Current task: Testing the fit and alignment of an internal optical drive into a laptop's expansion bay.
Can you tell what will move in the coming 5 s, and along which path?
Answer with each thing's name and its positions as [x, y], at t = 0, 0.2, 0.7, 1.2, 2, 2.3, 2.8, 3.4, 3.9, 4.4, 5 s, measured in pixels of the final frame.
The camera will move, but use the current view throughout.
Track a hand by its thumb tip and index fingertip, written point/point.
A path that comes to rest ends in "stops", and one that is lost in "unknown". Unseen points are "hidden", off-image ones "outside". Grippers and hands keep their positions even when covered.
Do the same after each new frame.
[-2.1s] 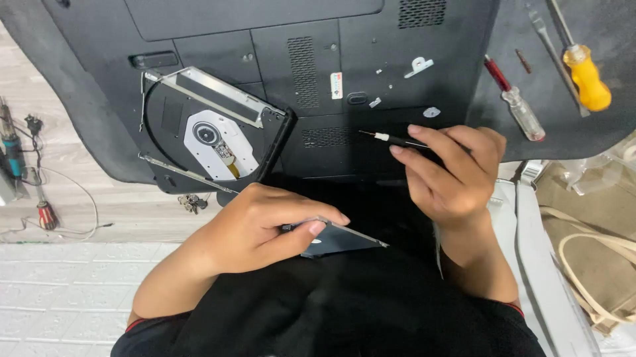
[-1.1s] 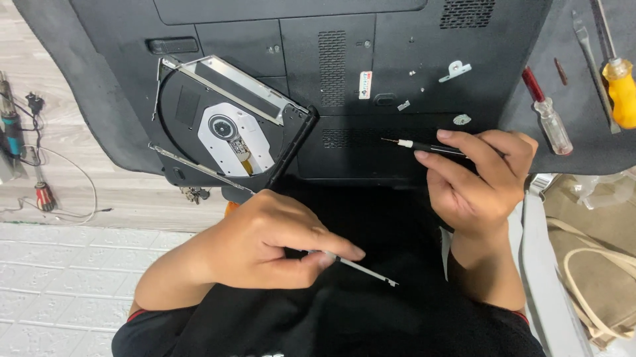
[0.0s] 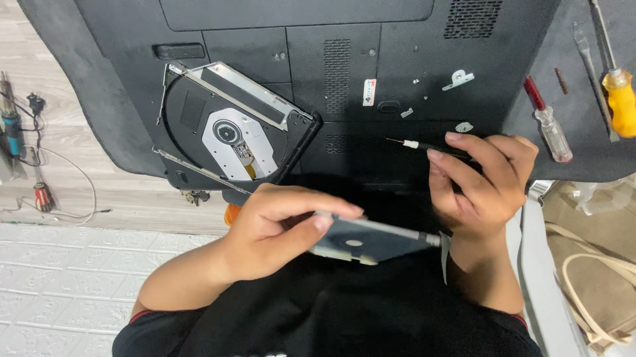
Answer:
metal optical drive cover plate: [363, 241] [378, 232] [386, 235] [410, 225] [429, 271] [433, 283] [445, 299] [452, 296] [469, 306] [516, 254] [491, 213]
black precision screwdriver with blue cap: [439, 150] [434, 155] [457, 197] [499, 235] [551, 269] [547, 246] [509, 215] [518, 216] [494, 203] [466, 216] [441, 182]
left hand: [327, 220]/[355, 213] [351, 208]/[377, 200] [360, 210]/[389, 209] [376, 210]/[407, 205] [373, 243]/[403, 230] [378, 252]/[398, 240] [373, 269]/[389, 265] [405, 279]/[406, 255] [394, 255]/[398, 244] [392, 275]/[405, 232] [381, 247]/[358, 232]
right hand: [436, 158]/[431, 156] [441, 158]/[436, 156] [483, 177]/[465, 173] [450, 210]/[490, 237] [477, 237]/[524, 277] [466, 236]/[522, 261] [446, 222]/[490, 236] [451, 214]/[494, 231] [433, 216]/[475, 221] [452, 231]/[455, 229] [481, 263]/[405, 248]

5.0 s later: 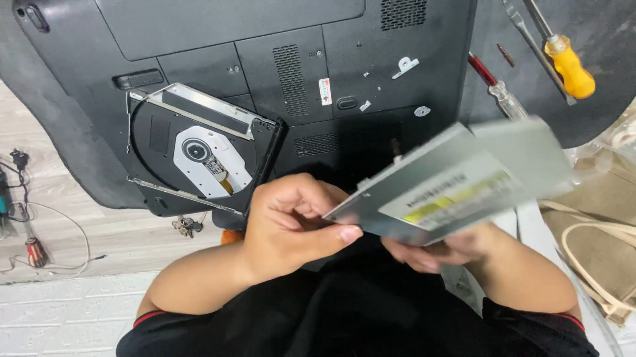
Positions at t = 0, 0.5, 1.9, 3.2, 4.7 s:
metal optical drive cover plate: [457, 185] [329, 201] [346, 246] [319, 224] [309, 271]
black precision screwdriver with blue cap: [399, 159] [538, 81] [503, 67] stops
left hand: [355, 235]/[331, 223] [255, 207]/[242, 193] [334, 239]/[328, 225] [329, 231]/[303, 228] [335, 264]/[383, 228]
right hand: [459, 237]/[389, 238] [527, 77]/[535, 74] [353, 221]/[347, 221] [348, 233]/[342, 210] [382, 248]/[387, 252]

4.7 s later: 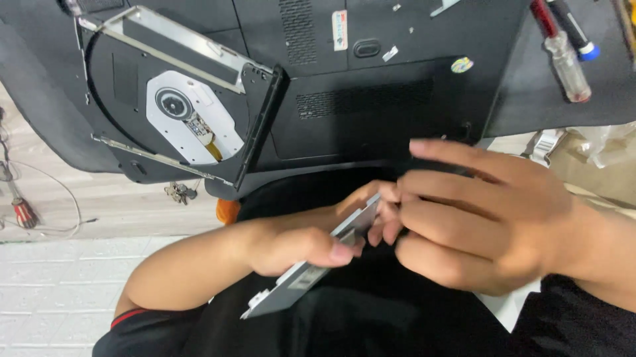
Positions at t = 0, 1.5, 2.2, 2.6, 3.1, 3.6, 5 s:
metal optical drive cover plate: [316, 260] [371, 269] [374, 230] [366, 222] [362, 226] [368, 233] [368, 230]
left hand: [349, 256]/[403, 212] [413, 319]/[368, 201] [383, 236]/[364, 212] [399, 275]/[384, 237] [396, 286]/[377, 259] [359, 273]/[392, 248] [363, 226]/[364, 201]
right hand: [404, 238]/[410, 243] [414, 290]/[417, 247] [389, 232]/[381, 215] [399, 253]/[395, 226] [388, 260]/[383, 230] [388, 272]/[390, 247] [397, 231]/[387, 218]

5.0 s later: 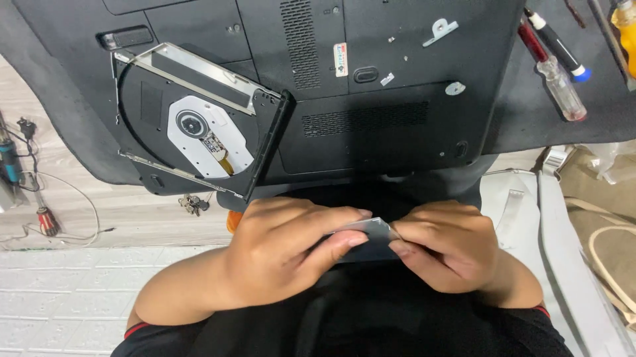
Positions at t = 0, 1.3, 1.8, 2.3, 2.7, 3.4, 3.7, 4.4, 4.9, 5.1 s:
metal optical drive cover plate: [366, 241] [358, 277] [304, 271] [304, 274] [305, 273] [309, 276] [311, 266] [321, 262] [246, 210] [300, 216]
black precision screwdriver with blue cap: [555, 44] [555, 44] [555, 44] [555, 44] [555, 44] [555, 44] [555, 44] [555, 44] outside outside
red tester screwdriver with clear handle: [550, 69] [550, 69] [555, 194] [384, 274] [382, 274] [402, 274] [421, 268] [557, 66] stops
left hand: [358, 237]/[360, 213] [346, 244]/[359, 254] [293, 316]/[327, 255] [317, 290]/[328, 255] [318, 286]/[327, 261] [325, 284]/[339, 262] [326, 278]/[335, 255] [315, 258]/[330, 233] [269, 183]/[284, 122] [322, 217]/[333, 153]
right hand: [395, 243]/[385, 230] [528, 75]/[549, 86] [533, 178]/[561, 193] [387, 285]/[393, 264] [387, 284]/[389, 263] [405, 291]/[402, 280] [444, 301]/[429, 283] [589, 55]/[612, 38] outside outside

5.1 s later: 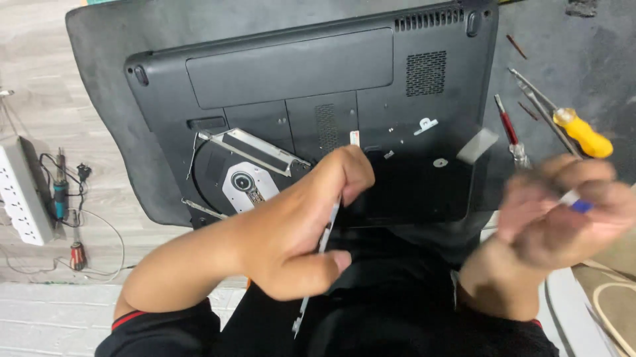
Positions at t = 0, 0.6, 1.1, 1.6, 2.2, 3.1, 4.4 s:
metal optical drive cover plate: [322, 248] [327, 255] [322, 257] [307, 255] [361, 278] stops
black precision screwdriver with blue cap: [547, 185] [401, 217] [393, 207] [381, 225] [409, 244] [406, 255] [389, 243]
left hand: [336, 250]/[344, 208] [339, 244]/[339, 217] [333, 236]/[340, 213] [324, 248]/[325, 222] [381, 284]/[368, 236] [380, 280]/[355, 241] [373, 287]/[349, 246]
right hand: [577, 216]/[581, 204] [445, 233]/[462, 241] [422, 233]/[447, 232] [414, 248]/[402, 223] [404, 248]/[400, 235] [406, 264]/[420, 254] [446, 280]/[408, 245]

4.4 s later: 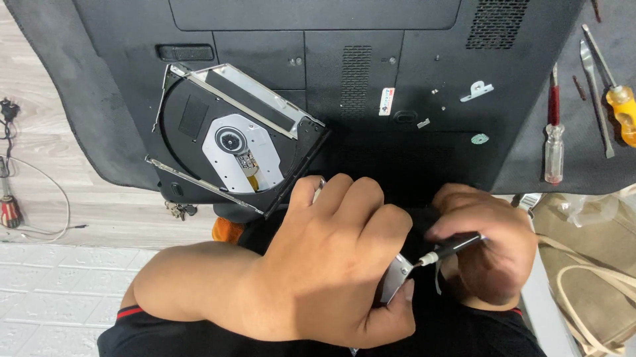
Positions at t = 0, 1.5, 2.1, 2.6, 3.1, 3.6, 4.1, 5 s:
metal optical drive cover plate: [392, 283] [389, 285] [389, 281] [390, 286] [394, 290] [388, 315] [385, 302] [389, 294]
black precision screwdriver with blue cap: [457, 247] [468, 260] [467, 290] [466, 282] [455, 277] [467, 236] [461, 247] [492, 273]
left hand: [408, 288]/[380, 237] [405, 293]/[393, 235] [403, 292]/[409, 239] [402, 292]/[416, 256] [424, 292]/[419, 256] [443, 292]/[426, 244] [424, 276]/[413, 214] [434, 268]/[423, 237]
right hand: [507, 289]/[433, 234] [481, 279]/[493, 267] [447, 299]/[505, 312] [513, 327]/[487, 303] [465, 290]/[499, 311] [478, 248]/[521, 260] [471, 257]/[496, 288] [540, 322]/[518, 311]

